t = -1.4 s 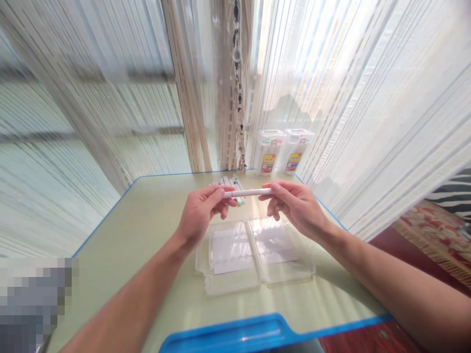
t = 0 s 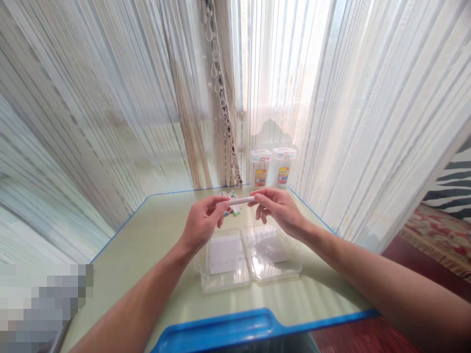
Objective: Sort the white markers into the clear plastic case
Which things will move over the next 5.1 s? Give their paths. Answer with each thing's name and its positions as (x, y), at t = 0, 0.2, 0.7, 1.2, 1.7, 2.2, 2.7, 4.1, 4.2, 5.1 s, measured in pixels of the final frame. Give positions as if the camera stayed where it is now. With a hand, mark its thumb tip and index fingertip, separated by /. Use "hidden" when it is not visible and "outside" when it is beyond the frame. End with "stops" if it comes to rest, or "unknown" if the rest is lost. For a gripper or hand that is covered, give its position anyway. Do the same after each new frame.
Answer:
white marker with pink end: (240, 201) (238, 199) (239, 201) (241, 215) (239, 202) (239, 209) (240, 210) (239, 203) stops
left hand: (231, 202)/(231, 200) (225, 198)/(228, 199) (227, 200)/(228, 201) (245, 217)/(237, 219) (226, 199)/(229, 203) (238, 210)/(233, 213) (241, 213)/(235, 216) (232, 204)/(229, 206) (236, 209)/(232, 210) (230, 200)/(232, 204)
right hand: (253, 194)/(249, 197) (254, 192)/(248, 197) (255, 191)/(248, 198) (243, 219)/(250, 214) (253, 193)/(248, 199) (243, 211)/(247, 209) (243, 212)/(246, 209) (250, 200)/(252, 201) (247, 205)/(252, 205) (251, 198)/(248, 202)

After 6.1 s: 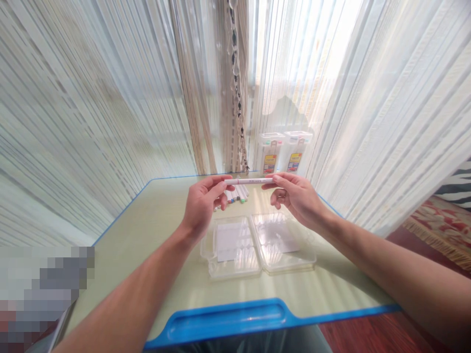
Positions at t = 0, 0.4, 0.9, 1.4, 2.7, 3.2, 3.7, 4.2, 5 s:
white marker with pink end: (249, 181) (250, 186) (254, 196) (252, 188) (243, 194) (240, 198) (230, 225) (227, 236) (220, 245)
left hand: (229, 184)/(233, 180) (246, 197)/(243, 185) (259, 213)/(256, 197) (247, 196)/(246, 189) (229, 189)/(231, 188) (225, 187)/(228, 186) (229, 200)/(229, 201) (227, 206)/(226, 211) (222, 223)/(224, 220)
right hand: (271, 176)/(267, 180) (265, 182)/(261, 184) (261, 188)/(256, 190) (267, 182)/(264, 185) (257, 209)/(255, 194) (251, 217)/(249, 206) (237, 259)/(228, 248) (235, 269)/(223, 258) (223, 275)/(215, 267)

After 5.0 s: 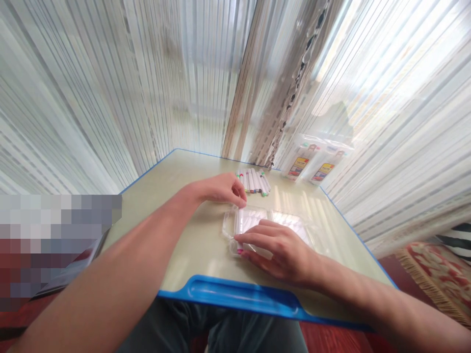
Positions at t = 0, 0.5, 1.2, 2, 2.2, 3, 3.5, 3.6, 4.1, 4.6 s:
white marker with pink end: (241, 227) (239, 228) (238, 228) (239, 230) (240, 229) (252, 226) stops
white marker with green band: (238, 177) (238, 177) (238, 177) (238, 177) (238, 177) (232, 179) (223, 165) (230, 159) (270, 179) (282, 177)
left hand: (244, 208)/(244, 206) (244, 211)/(243, 208) (245, 212)/(243, 207) (245, 209)/(242, 208) (246, 206)/(240, 207) (230, 186)/(228, 181) (221, 171)/(221, 173) (229, 166)/(227, 169) (285, 188)/(277, 187) (275, 175)/(271, 173)
right hand: (244, 254)/(235, 246) (246, 255)/(237, 244) (247, 259)/(237, 244) (246, 260)/(238, 246) (245, 259)/(238, 246) (260, 251)/(253, 236) (267, 239)/(259, 229) (271, 231)/(263, 222) (283, 203)/(280, 189) (306, 183)/(298, 184)

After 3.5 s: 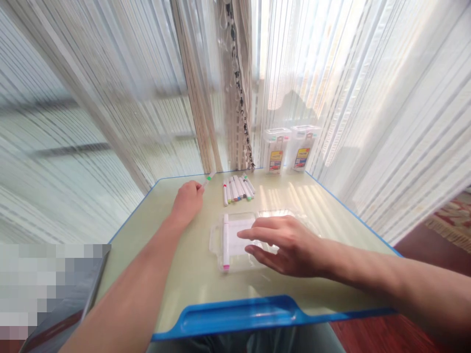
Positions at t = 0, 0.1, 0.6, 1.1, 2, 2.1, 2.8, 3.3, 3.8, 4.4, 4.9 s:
white marker with green band: (204, 183) (207, 176) (237, 188) (250, 182) (254, 194) (257, 196) (254, 191) (253, 182) (253, 181) (262, 199) (263, 187)
left hand: (202, 190)/(204, 192) (208, 183)/(208, 186) (251, 193)/(248, 193) (240, 183)/(239, 181) (251, 199)/(241, 200) (253, 201)/(240, 202) (243, 189)/(241, 195) (232, 179)/(235, 181) (228, 182)/(235, 179) (261, 207)/(249, 205) (246, 191)/(249, 188)
right hand: (249, 250)/(240, 241) (250, 240)/(242, 233) (257, 207)/(254, 193) (273, 180)/(269, 183) (261, 198)/(266, 192) (259, 201)/(264, 194) (277, 182)/(272, 187) (279, 175)/(275, 182) (281, 174)/(274, 180) (258, 205)/(274, 200) (269, 187)/(273, 187)

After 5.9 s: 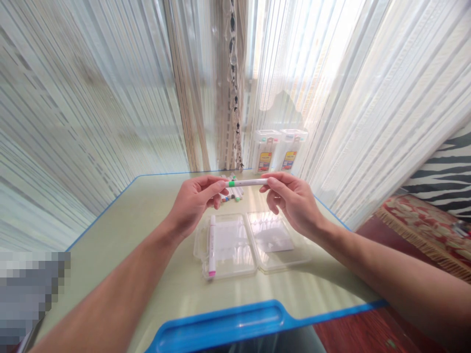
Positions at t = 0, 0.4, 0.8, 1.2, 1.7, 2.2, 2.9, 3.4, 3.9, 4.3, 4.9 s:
white marker with green band: (244, 182) (244, 180) (246, 183) (246, 192) (244, 186) (247, 197) (242, 185) (243, 183) (247, 198) (253, 203) (244, 192)
left hand: (230, 184)/(230, 184) (224, 178)/(228, 180) (233, 183)/(229, 187) (241, 193)/(236, 197) (227, 179)/(233, 184) (249, 204)/(237, 203) (228, 182)/(232, 183) (223, 181)/(231, 182) (248, 205)/(235, 203) (251, 208)/(246, 211) (240, 193)/(240, 193)
right hand: (267, 179)/(263, 180) (269, 179)/(261, 176) (264, 182)/(261, 182) (260, 186)/(259, 191) (268, 177)/(260, 183) (250, 202)/(258, 198) (262, 182)/(255, 181) (266, 179)/(260, 180) (250, 203)/(257, 199) (247, 208)/(255, 204) (258, 186)/(254, 190)

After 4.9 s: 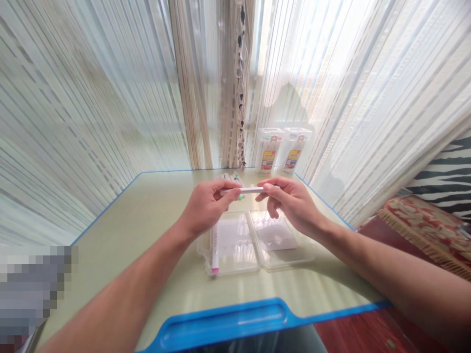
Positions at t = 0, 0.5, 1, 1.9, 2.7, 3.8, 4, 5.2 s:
white marker with green band: (248, 190) (248, 183) (246, 186) (251, 201) (249, 181) (253, 200) (253, 199) (251, 183)
left hand: (243, 191)/(243, 191) (228, 181)/(235, 181) (239, 188)/(234, 189) (253, 200)/(252, 202) (230, 179)/(236, 181) (255, 200)/(250, 202) (258, 199)/(250, 204) (233, 179)/(238, 183)
right hand: (263, 185)/(258, 189) (271, 176)/(260, 180) (265, 178)/(260, 184) (253, 202)/(256, 205) (271, 173)/(263, 179) (254, 200)/(254, 205) (252, 201)/(257, 206) (270, 177)/(261, 180)

